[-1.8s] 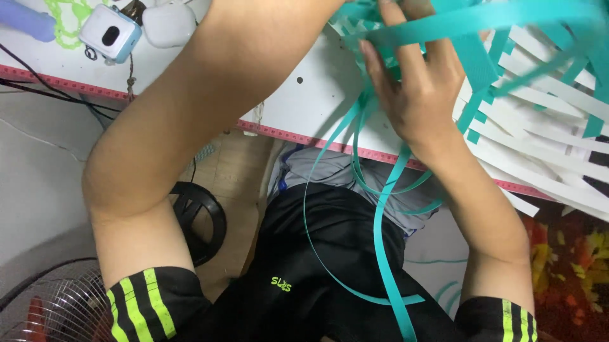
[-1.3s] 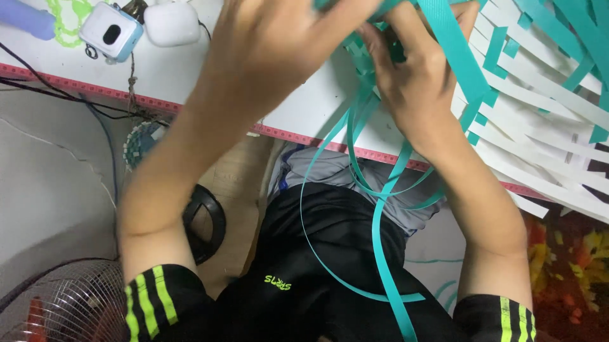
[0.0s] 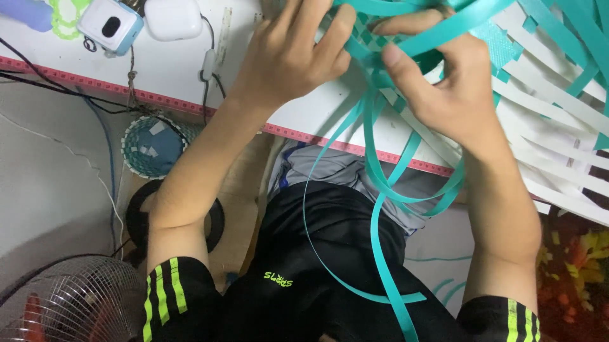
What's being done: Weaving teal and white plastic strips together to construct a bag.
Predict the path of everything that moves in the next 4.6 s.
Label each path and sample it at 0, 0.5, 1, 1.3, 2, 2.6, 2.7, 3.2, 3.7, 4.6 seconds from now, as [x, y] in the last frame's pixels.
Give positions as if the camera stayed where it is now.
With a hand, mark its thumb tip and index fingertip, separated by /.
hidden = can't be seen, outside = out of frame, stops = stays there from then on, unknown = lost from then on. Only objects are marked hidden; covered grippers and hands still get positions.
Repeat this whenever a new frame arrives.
teal and white woven bag piece: [447, 65] [455, 66] [458, 65] [463, 68] [460, 68] [453, 64] [452, 63] [460, 62] [454, 59] [447, 61]
left hand: [326, 23]/[342, 15] [315, 65]/[351, 15] [353, 67]/[351, 15] [320, 15]/[375, 14] [350, 14]/outside [322, 38]/[353, 46] [324, 42]/[356, 47] [329, 51]/[360, 55] [349, 61]/[349, 50] [313, 28]/[324, 44]
right hand: [387, 44]/[378, 37] [433, 44]/[419, 59] [429, 2]/[433, 36] outside/[428, 19] outside/[409, 14] outside outside/[418, 7] outside [390, 5]/[409, 19] [383, 10]/[397, 12]

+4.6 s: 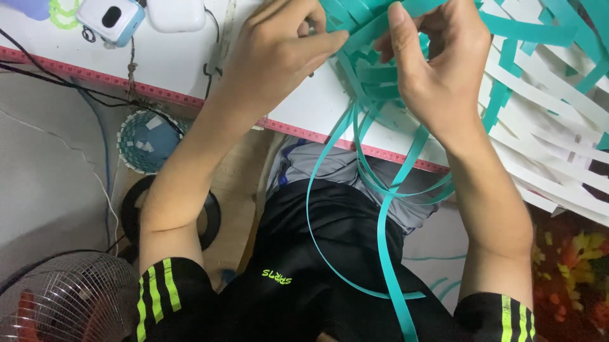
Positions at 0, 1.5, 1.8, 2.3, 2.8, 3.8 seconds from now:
teal and white woven bag piece: [457, 62] [460, 69] [460, 68] [465, 65] [465, 65] [472, 66]
left hand: [321, 25]/[332, 41] [353, 2]/[355, 38] [364, 11]/[356, 43] [370, 36]/[341, 34] [370, 39]/[345, 29] [352, 34]/[366, 45]
right hand: [395, 8]/[408, 11] [410, 31]/[409, 31] [404, 31]/[404, 24] [404, 19]/[404, 18] [400, 26]/[391, 12] outside/[414, 19]

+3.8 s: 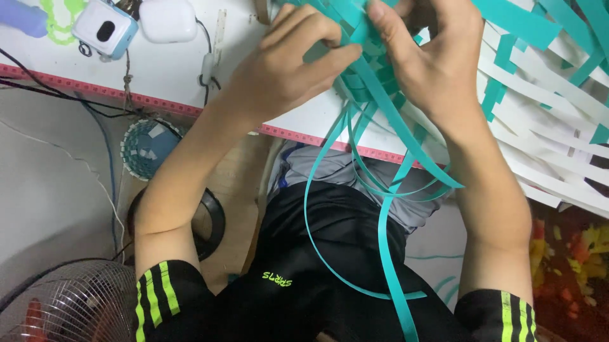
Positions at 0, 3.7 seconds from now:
left hand: [336, 39]/[350, 49] [344, 19]/outside
right hand: [374, 1]/[397, 20] outside/[404, 4]

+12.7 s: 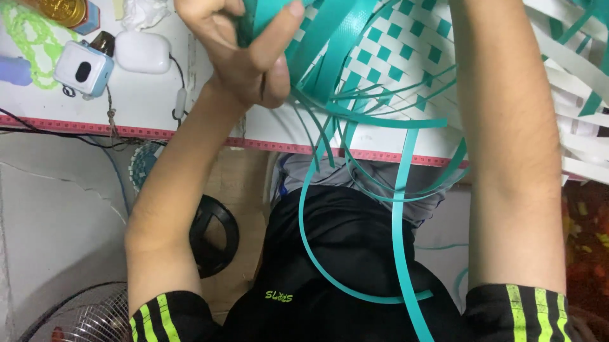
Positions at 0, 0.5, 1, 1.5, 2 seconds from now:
teal and white woven bag piece: [419, 62] [409, 57] [425, 65] [424, 61] [430, 56]
left hand: [271, 55]/[295, 13] [297, 27]/outside unknown

